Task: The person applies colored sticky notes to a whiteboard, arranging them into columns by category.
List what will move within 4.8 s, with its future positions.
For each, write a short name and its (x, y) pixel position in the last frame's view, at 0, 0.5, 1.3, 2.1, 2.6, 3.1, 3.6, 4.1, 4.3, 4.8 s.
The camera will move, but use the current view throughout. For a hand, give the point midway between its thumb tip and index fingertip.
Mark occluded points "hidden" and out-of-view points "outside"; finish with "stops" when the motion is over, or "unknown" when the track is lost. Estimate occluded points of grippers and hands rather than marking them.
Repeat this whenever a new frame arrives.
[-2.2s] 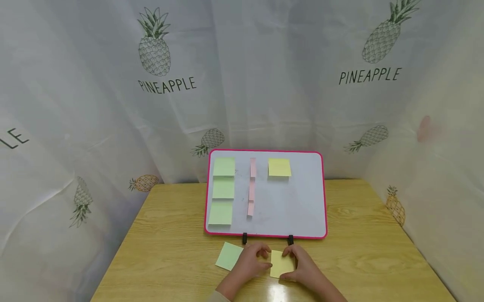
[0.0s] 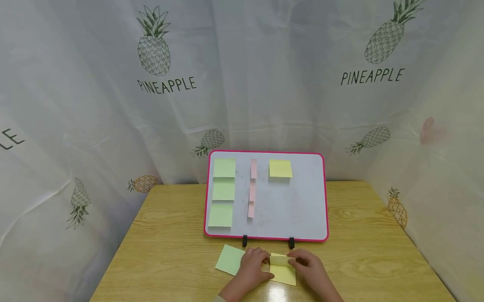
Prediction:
yellow sticky note: (280, 260) (284, 255) (280, 249) (281, 245) (285, 240) (290, 236) (290, 235) (289, 218) (288, 209) (284, 196)
left hand: (274, 276) (273, 273) (274, 276) (274, 276) (274, 274) (274, 274) (276, 274) (275, 259) (276, 251) (275, 220)
right hand: (290, 264) (297, 259) (294, 252) (297, 247) (301, 244) (305, 243) (305, 238) (304, 223) (304, 218) (297, 207)

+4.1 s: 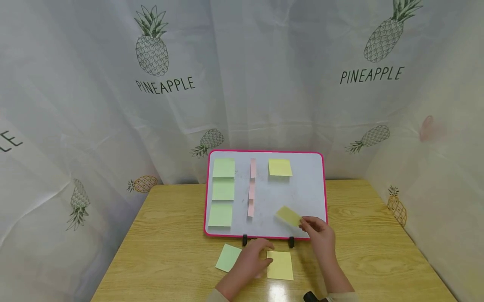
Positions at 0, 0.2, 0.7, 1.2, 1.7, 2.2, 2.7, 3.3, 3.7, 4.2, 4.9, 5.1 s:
yellow sticky note: (289, 217) (288, 208) (284, 195) (282, 189) stops
left hand: (275, 258) (276, 251) (275, 220) (277, 201) stops
right hand: (304, 223) (303, 217) (297, 206) (294, 200) (293, 199) (290, 202) (284, 200) (279, 199) (281, 199) (287, 199) (292, 200) (292, 199)

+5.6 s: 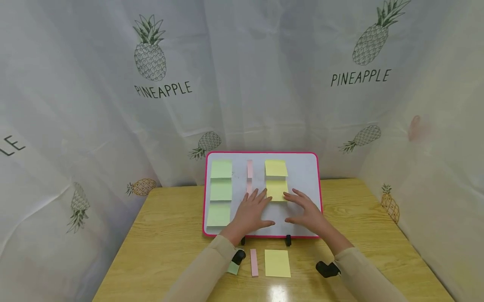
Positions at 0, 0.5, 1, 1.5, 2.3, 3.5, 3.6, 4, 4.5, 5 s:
left hand: (275, 213) (274, 229) (275, 252) (276, 264) (275, 271) (272, 267) (273, 265) (273, 262) (274, 258) (274, 262)
right hand: (286, 211) (288, 227) (289, 244) (284, 265) (281, 274) (284, 275) (284, 274) (285, 271) (286, 269) (285, 266)

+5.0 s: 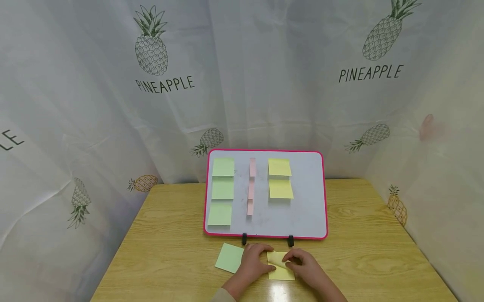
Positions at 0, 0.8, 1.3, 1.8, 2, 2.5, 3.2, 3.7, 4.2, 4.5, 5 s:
yellow sticky note: (279, 259) (280, 255) (281, 251) (282, 249) (282, 249) (283, 247) (286, 241) (290, 232) (288, 218) (286, 211) (283, 207)
left hand: (276, 263) (274, 263) (274, 265) (275, 268) (274, 268) (274, 268) (275, 268) (275, 268) (275, 270) (276, 263) (279, 230)
right hand: (287, 267) (289, 262) (293, 255) (294, 253) (295, 252) (297, 250) (300, 245) (305, 234) (302, 221) (301, 218) (297, 217)

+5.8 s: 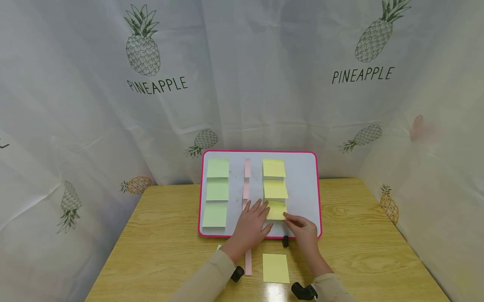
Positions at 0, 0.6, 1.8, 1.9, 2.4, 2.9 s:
right hand: (287, 221) (282, 219) (274, 217) (274, 217) (281, 216) (285, 215)

